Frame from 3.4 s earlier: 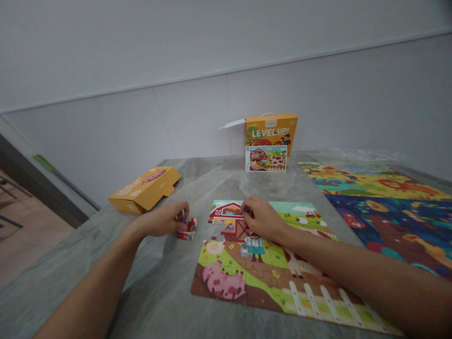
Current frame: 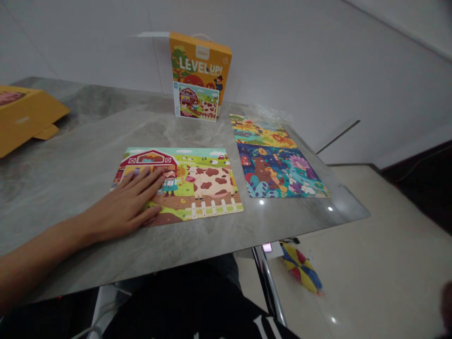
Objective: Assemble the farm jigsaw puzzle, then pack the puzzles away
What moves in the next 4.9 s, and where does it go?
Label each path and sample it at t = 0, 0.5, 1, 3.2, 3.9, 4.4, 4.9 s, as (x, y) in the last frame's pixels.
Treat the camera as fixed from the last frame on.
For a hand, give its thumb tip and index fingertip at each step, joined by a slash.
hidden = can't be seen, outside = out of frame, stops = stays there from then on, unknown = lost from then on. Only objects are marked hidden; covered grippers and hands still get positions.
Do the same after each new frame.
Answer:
farm jigsaw puzzle: (180, 183) (188, 179) (184, 174) (182, 191) (182, 191) (176, 211) (172, 202)
flat yellow box with pig picture: (21, 116) (21, 116) (21, 116) (62, 108) (168, 125) (161, 116) (161, 116)
left hand: (158, 206)/(165, 176) (177, 190)/(184, 167) (157, 162)/(161, 142) outside/(27, 71) (137, 50)/(137, 27) (133, 192)/(127, 175) (123, 161)/(126, 169)

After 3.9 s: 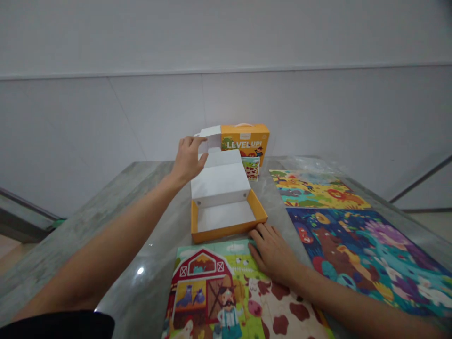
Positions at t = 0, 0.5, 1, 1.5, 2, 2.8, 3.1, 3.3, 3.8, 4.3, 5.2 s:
farm jigsaw puzzle: (242, 299) (234, 307) (232, 297) (232, 302) (232, 303) (244, 304) (251, 305) (251, 305) (251, 307) (252, 304) (253, 310)
left hand: (205, 154)/(206, 141) (193, 275)/(188, 252) (189, 244)/(190, 250) (199, 257)/(203, 256) (206, 256)/(209, 252) (222, 224)/(224, 222) (240, 282)/(240, 261) (241, 283)/(240, 262) (255, 286)/(245, 263) (255, 286)/(246, 262) (261, 286)/(270, 273)
right hand: (252, 244)/(252, 244) (203, 264)/(206, 252) (209, 245)/(206, 246) (210, 244)/(197, 237) (207, 245)/(202, 242) (239, 255)/(239, 249) (233, 217)/(233, 219) (246, 211)/(245, 207) (270, 267)/(267, 241) (266, 238)/(268, 243) (241, 185)/(245, 190)

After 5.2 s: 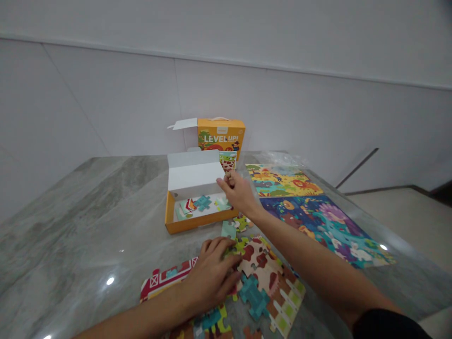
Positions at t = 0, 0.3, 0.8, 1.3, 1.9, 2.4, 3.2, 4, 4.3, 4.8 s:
farm jigsaw puzzle: (230, 297) (230, 296) (230, 292) (225, 301) (226, 300) (226, 296) (231, 291) (239, 290) (235, 300) (219, 309)
left hand: (236, 274)/(245, 260) (230, 279)/(236, 251) (169, 295)/(168, 273) (169, 284)/(172, 273) (179, 215)/(181, 214) (188, 320)/(186, 287) (205, 218)/(205, 222) (191, 193)/(186, 203) (185, 287)/(181, 256) (182, 310)/(175, 286)
right hand: (218, 179)/(222, 184) (237, 195)/(238, 198) (246, 232)/(248, 223) (209, 283)/(207, 267) (205, 274)/(202, 255) (205, 254)/(199, 238) (202, 185)/(209, 182) (210, 184)/(215, 177) (205, 269)/(196, 246) (192, 311)/(197, 282)

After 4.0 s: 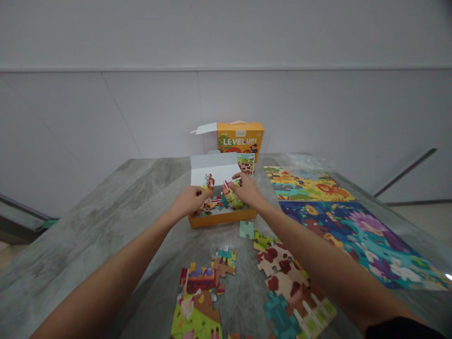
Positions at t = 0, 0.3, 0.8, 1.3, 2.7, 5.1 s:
farm jigsaw puzzle: (258, 287) (253, 296) (238, 302) (235, 294) (251, 286) (284, 281)
left hand: (212, 192)/(207, 201) (208, 276)/(204, 248) (204, 296)/(198, 274) (197, 256)/(200, 251) (176, 253)/(165, 246) unknown
right hand: (229, 184)/(234, 178) (225, 262)/(217, 240) (215, 297)/(218, 273) (212, 271)/(213, 261) (195, 316)/(194, 292) (244, 258)/(236, 241)

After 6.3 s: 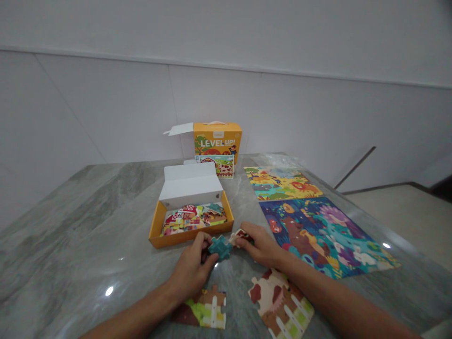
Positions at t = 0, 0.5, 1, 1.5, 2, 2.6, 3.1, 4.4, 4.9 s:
left hand: (215, 255)/(213, 247) (217, 249)/(216, 240) (235, 265)/(230, 253) (184, 212)/(176, 198) (207, 317)/(206, 277) (227, 300)/(227, 252) (228, 297)/(230, 254) (190, 252)/(195, 246) (219, 274)/(212, 250)
right hand: (235, 240)/(241, 244) (213, 241)/(216, 232) (234, 221)/(231, 232) (275, 306)/(251, 273) (251, 301)/(249, 265) (248, 262)/(246, 253) (257, 303)/(251, 276) (206, 271)/(207, 257) (242, 335)/(230, 289)

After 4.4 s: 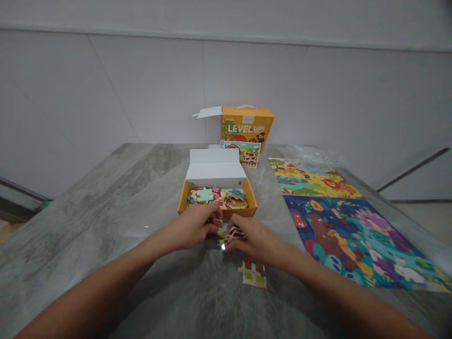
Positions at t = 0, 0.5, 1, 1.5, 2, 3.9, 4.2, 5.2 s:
farm jigsaw puzzle: (217, 198) (217, 198) (217, 198) (217, 198) (215, 208) hidden hidden hidden
flat yellow box with pig picture: (217, 192) (217, 192) (217, 192) (220, 190) (211, 200) (159, 186) (176, 181) (176, 181)
orange LEVEL UP carton: (246, 132) (246, 132) (246, 132) (246, 132) (246, 132) (246, 132) (246, 130) (233, 137)
puzzle reference picture cards: (242, 153) (242, 153) (242, 153) (242, 153) (242, 153) (242, 153) (242, 153) (238, 172)
left hand: (215, 229)/(220, 224) (240, 253)/(233, 232) (239, 264)/(238, 250) (216, 198)/(215, 183) (199, 208)/(202, 211) (180, 169)/(174, 163) (234, 136)/(232, 122) unknown
right hand: (228, 248)/(230, 236) (259, 310)/(250, 269) (232, 235)/(238, 229) (243, 176)/(245, 168) (238, 184)/(236, 175) (338, 216)/(359, 208) (340, 217)/(361, 209) (343, 216)/(359, 210)

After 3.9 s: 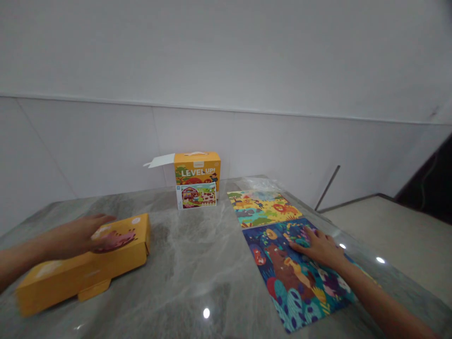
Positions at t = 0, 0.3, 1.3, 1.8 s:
flat yellow box with pig picture: (88, 261) (116, 247) stops
orange LEVEL UP carton: (198, 176) (198, 175) (188, 181) (185, 184)
puzzle reference picture cards: (197, 196) (197, 196) (197, 216) (197, 224)
left hand: (122, 230)/(118, 221) (186, 183)/(184, 169) unknown

